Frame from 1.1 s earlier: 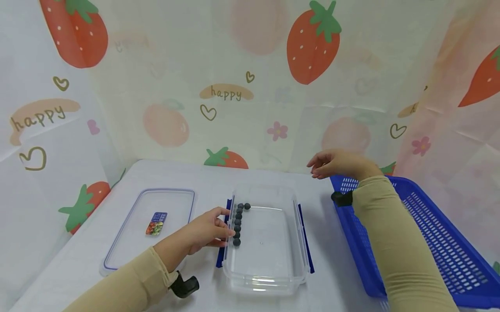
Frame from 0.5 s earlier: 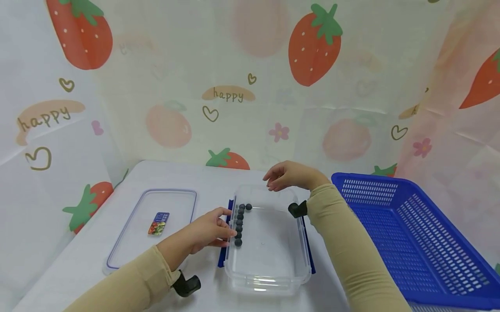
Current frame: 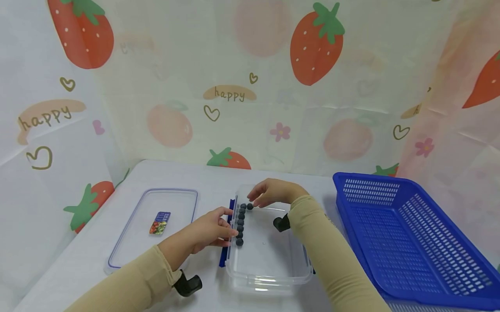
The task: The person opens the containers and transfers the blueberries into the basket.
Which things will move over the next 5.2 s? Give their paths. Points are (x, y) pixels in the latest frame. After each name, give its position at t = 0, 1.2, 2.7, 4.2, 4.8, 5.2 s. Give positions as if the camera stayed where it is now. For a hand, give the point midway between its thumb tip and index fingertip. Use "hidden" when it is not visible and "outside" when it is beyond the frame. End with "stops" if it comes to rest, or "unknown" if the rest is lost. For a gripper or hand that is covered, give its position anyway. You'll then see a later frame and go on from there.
dark blueberry: (250, 206) (249, 217) (247, 220) (355, 183) (361, 194) (364, 232)
right hand: (249, 199) (247, 213) (246, 216) (345, 182) (351, 192) (344, 182)

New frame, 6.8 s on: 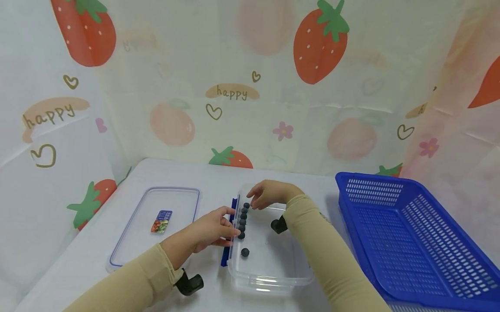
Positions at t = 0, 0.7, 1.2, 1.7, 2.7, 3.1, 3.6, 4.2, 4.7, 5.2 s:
dark blueberry: (246, 205) (249, 212) (251, 217) (249, 214) (286, 177) (330, 171) (370, 185) (375, 194) hidden hidden
right hand: (247, 200) (247, 209) (250, 213) (249, 211) (282, 177) (322, 173) (359, 186) (365, 192) (361, 186) (319, 168)

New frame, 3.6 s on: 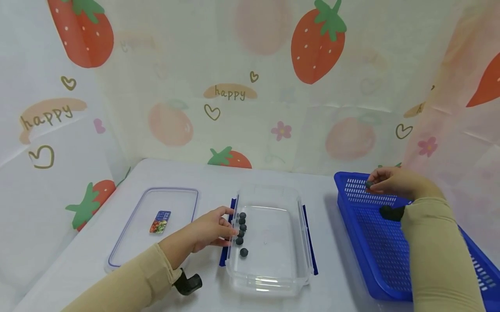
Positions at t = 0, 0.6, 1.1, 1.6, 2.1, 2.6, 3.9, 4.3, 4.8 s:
dark blueberry: (368, 185) (373, 193) hidden hidden hidden hidden hidden hidden hidden
dark blueberry: (242, 216) (242, 216) (242, 216) (242, 216) (242, 216) (242, 216) (241, 211) (242, 206) (250, 194)
right hand: (358, 185) (363, 191) (360, 186) (318, 168) (266, 178) (243, 200) (241, 208) (242, 203) (250, 192)

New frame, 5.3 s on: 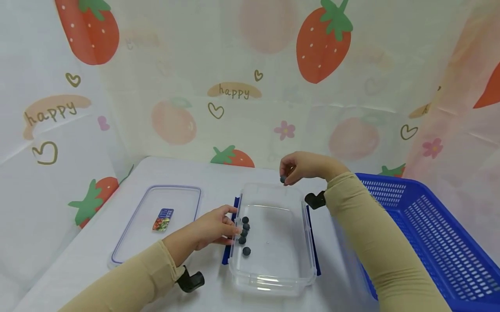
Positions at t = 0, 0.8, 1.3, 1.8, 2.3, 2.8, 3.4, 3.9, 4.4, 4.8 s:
dark blueberry: (283, 179) (353, 182) (366, 194) (369, 209) (373, 228) stops
right hand: (280, 179) (343, 183) (356, 194) (354, 191) (325, 178) (282, 183) (250, 202) (247, 212) (245, 217) (244, 212)

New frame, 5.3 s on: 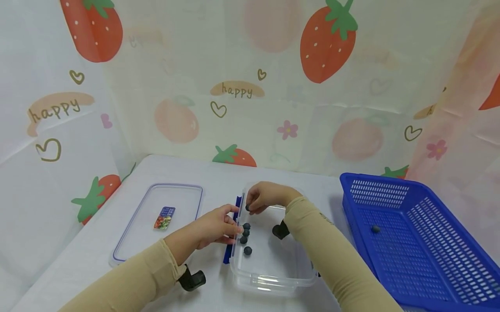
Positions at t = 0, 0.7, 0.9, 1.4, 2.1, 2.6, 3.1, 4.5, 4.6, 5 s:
dark blueberry: (248, 208) (269, 183) (283, 177) (339, 169) (364, 187) (364, 195) (411, 229) stops
right hand: (246, 205) (266, 182) (280, 176) (330, 169) (354, 185) (355, 190) (344, 178) (250, 207) (250, 209) (250, 218)

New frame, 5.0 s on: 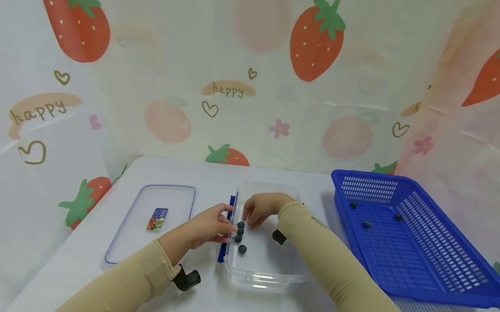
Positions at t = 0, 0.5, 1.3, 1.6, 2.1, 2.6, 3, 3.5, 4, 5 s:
dark blueberry: (241, 224) (240, 219) (241, 218) (242, 210) (265, 185) (317, 175) (352, 183) (358, 193) hidden hidden
right hand: (244, 218) (240, 217) (240, 214) (242, 207) (263, 183) (310, 175) (342, 183) (349, 192) (348, 189) (270, 187)

